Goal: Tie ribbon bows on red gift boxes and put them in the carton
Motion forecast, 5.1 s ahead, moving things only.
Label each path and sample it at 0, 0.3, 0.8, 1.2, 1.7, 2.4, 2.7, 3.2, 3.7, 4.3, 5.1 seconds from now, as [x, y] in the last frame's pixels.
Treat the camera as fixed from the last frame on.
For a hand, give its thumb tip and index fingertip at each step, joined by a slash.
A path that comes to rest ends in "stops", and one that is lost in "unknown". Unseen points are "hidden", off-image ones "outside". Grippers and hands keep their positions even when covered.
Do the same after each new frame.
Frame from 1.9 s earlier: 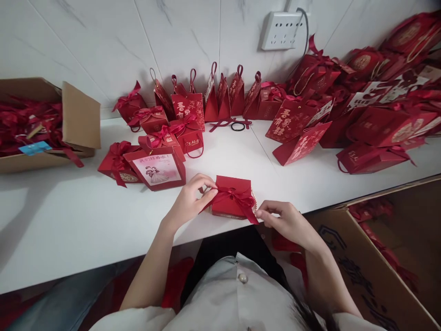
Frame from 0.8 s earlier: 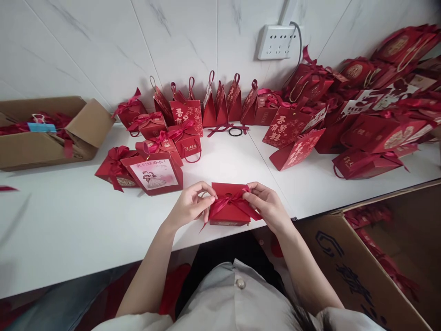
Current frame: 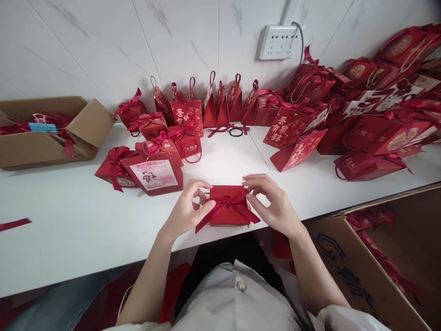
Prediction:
left hand: [212, 201]/[210, 193] [212, 203]/[207, 206] [211, 194]/[205, 208] [212, 197]/[210, 204] [214, 195]/[208, 206] [220, 199]/[211, 195] [230, 203]/[218, 188] [229, 202]/[219, 189] [228, 201]/[222, 193] [217, 200]/[217, 194] [213, 203]/[206, 214]
right hand: [252, 195]/[245, 187] [253, 193]/[259, 210] [247, 192]/[244, 196] [246, 191]/[244, 193] [248, 194]/[250, 191] [213, 227]/[210, 229] [216, 232]/[213, 234] [263, 213]/[255, 214] [253, 214]/[257, 228] [264, 198]/[262, 215] [239, 193]/[247, 207]

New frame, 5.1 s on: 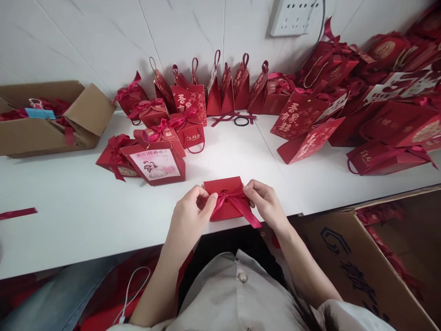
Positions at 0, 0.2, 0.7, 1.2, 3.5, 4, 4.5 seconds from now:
red gift box with ribbon bow and gold cord: [225, 199] [223, 200] [226, 201] [227, 204] hidden outside hidden
left hand: [216, 195]/[208, 206] [210, 194]/[202, 207] [214, 197]/[206, 207] [215, 200]/[210, 206] [377, 247]/[355, 234] [375, 249]/[365, 234] [292, 213]/[303, 206]
right hand: [243, 185]/[251, 199] [242, 186]/[250, 201] [248, 185]/[256, 198] [240, 220]/[246, 176] unknown

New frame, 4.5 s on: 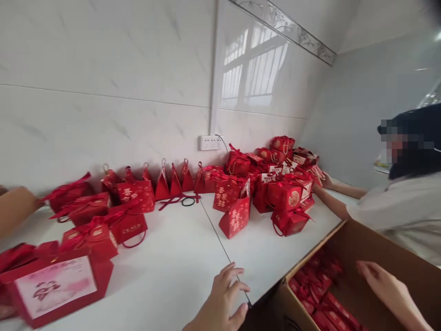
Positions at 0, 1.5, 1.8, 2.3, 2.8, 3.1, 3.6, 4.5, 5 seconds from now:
red gift box with ribbon bow and red cord handle: [127, 223] [151, 272] [174, 279] [178, 291] [182, 288] [181, 291] stops
left hand: [243, 312]/[252, 296] [107, 288]/[110, 272] [108, 301]/[118, 295] [164, 284]/[166, 263] [178, 282]/[178, 273] [178, 280]/[174, 276] [166, 277]/[166, 285] [168, 271]/[167, 280] [179, 291]/[171, 287]
right hand: [359, 263]/[357, 269] [164, 299]/[181, 238] [194, 260]/[199, 246] [194, 274]/[198, 298] [195, 295]/[199, 327] outside [195, 257]/[204, 277] outside outside

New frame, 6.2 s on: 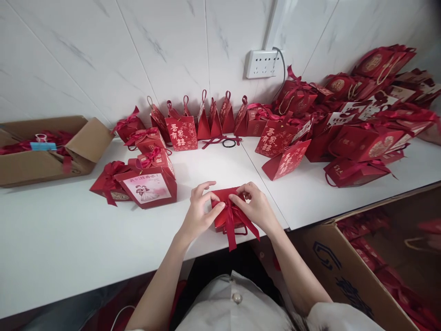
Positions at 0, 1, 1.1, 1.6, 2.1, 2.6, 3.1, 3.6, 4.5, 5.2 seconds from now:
left hand: [222, 203]/[218, 208] [218, 203]/[210, 213] [221, 204]/[213, 211] [226, 201]/[211, 210] [228, 204]/[219, 199] [230, 204]/[223, 205] [230, 203]/[223, 204] [232, 205]/[223, 205] [227, 200]/[222, 207] [219, 198]/[218, 206]
right hand: [232, 195]/[236, 199] [247, 209]/[254, 201] [233, 226]/[237, 210] [236, 228]/[226, 227] [252, 232]/[245, 224] [251, 224]/[260, 244] [247, 196]/[256, 208] [228, 235]/[237, 254] [235, 193]/[243, 202] [246, 203]/[251, 214]

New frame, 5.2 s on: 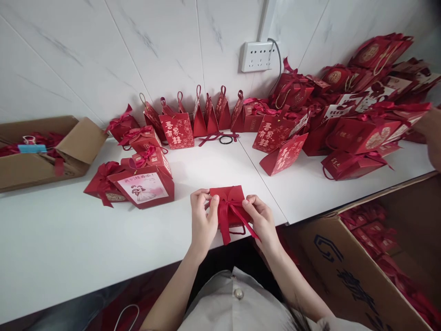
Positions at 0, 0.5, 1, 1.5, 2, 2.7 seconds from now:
red gift box with ribbon bow and red cord handle: [228, 206] [228, 206] [229, 205] [229, 206] [237, 201] [262, 213]
left hand: [216, 195]/[215, 204] [215, 195]/[213, 203] [215, 194]/[212, 204] [216, 197]/[210, 203] [238, 206]/[236, 209] [249, 191]/[244, 199]
right hand: [243, 200]/[249, 210] [243, 196]/[247, 207] [246, 194]/[248, 207] [241, 237]/[243, 184] [239, 226]/[253, 181] [265, 234]/[287, 189]

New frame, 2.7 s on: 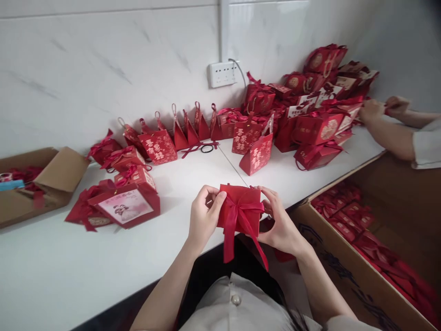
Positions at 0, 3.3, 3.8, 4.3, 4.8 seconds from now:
red gift box with pink couple picture: [126, 205] [126, 205] [131, 209] [81, 259] [40, 266]
left hand: [224, 192]/[222, 199] [259, 221]/[263, 217] [106, 211]/[94, 199] [36, 266]/[43, 268] [30, 290]/outside
right hand: [246, 230]/[258, 186] [282, 206]/[273, 203] [142, 196]/[137, 183] [129, 198]/[137, 185] [141, 201]/[143, 173]

